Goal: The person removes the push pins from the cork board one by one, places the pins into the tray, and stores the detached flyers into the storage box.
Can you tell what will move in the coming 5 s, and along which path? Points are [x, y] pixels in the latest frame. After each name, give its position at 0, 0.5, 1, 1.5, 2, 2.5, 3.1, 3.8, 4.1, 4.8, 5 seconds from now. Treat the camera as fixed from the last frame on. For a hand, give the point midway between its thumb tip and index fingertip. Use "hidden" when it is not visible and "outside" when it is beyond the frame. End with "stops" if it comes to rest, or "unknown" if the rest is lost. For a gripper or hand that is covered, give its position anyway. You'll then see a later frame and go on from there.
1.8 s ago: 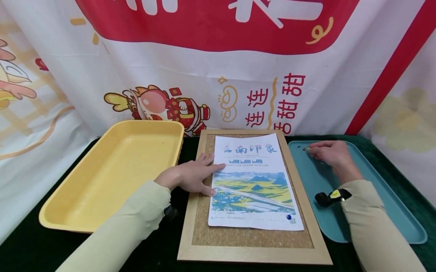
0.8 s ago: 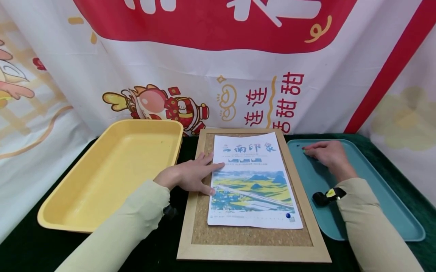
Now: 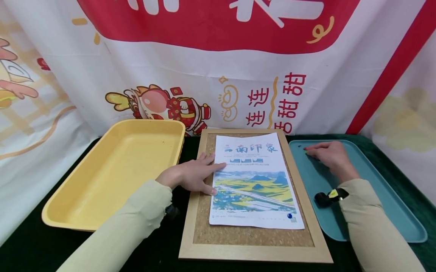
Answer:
right hand: [304, 149] [305, 146] [295, 136] [286, 157] [284, 193] [283, 210] [284, 214] stops

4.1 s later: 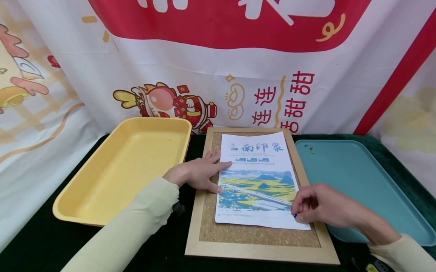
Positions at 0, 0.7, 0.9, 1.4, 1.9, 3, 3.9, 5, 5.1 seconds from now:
blue push pin: [295, 215] hidden hidden hidden hidden [307, 145] [317, 144] [316, 151] [316, 152]
right hand: [290, 215] [292, 216] [292, 215] [290, 204] [295, 182] [305, 145] [314, 142] [315, 148] [316, 149]

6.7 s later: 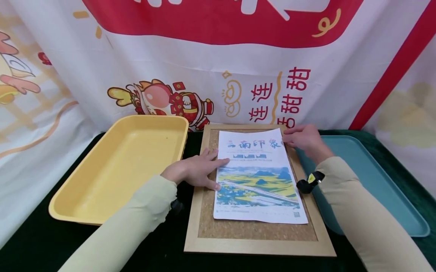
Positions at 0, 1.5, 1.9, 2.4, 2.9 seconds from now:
landscape flyer: [256, 174] [248, 148] [227, 139] [179, 137] [143, 145]
right hand: [280, 135] [279, 130] [262, 120] [219, 115] [185, 120]

